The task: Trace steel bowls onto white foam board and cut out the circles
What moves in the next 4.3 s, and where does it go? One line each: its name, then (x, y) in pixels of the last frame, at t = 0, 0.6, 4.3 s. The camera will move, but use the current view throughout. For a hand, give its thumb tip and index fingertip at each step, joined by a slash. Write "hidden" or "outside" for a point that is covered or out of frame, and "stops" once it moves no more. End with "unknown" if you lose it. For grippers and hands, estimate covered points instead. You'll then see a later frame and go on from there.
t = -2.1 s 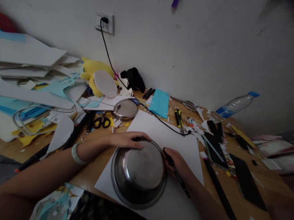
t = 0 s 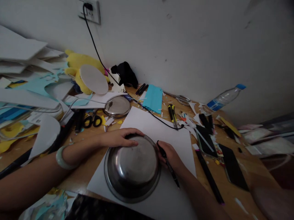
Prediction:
left hand: (138, 145)/(144, 137) (138, 144)/(144, 137) (138, 144)/(148, 146)

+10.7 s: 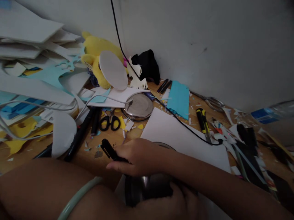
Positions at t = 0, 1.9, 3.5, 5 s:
black pen: (113, 154) (116, 215) hidden (187, 133)
left hand: (192, 208)/(191, 194) (175, 194)/(182, 201) (171, 205)/(182, 201) (181, 215)/(184, 202)
right hand: (106, 170)/(120, 162) outside unknown

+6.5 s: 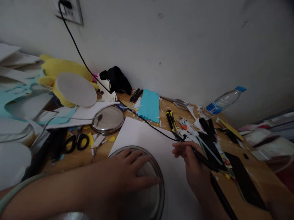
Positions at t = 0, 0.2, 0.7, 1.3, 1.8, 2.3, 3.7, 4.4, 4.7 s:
steel bowl: (136, 183) (144, 171) (128, 118) (154, 99) stops
black pen: (197, 153) (202, 157) (170, 121) (168, 118) (170, 122) (176, 150) (177, 167) (174, 115) (174, 113)
large white foam board: (152, 174) (152, 174) (152, 174) (152, 174) (152, 174) (152, 174) (120, 179) (121, 170) (121, 170)
shallow steel plate: (108, 120) (108, 120) (109, 120) (110, 120) (111, 119) (111, 120) (120, 119) (117, 123) (117, 123)
left hand: outside/(160, 181) (125, 202)/(152, 134) unknown
right hand: (186, 146)/(180, 147) (189, 146)/(185, 145) (155, 117)/(163, 114) (162, 102)/(166, 98) (158, 123)/(165, 120) (165, 152)/(170, 151) (167, 166)/(170, 164) (171, 121)/(172, 114) (172, 120)/(170, 111)

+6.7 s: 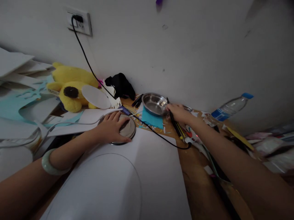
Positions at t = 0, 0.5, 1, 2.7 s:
shallow steel plate: (122, 128) (117, 124) (114, 123) (114, 123)
left hand: (131, 141)/(129, 119) (125, 135)/(127, 118) (128, 144)/(138, 135) (126, 144)/(141, 137)

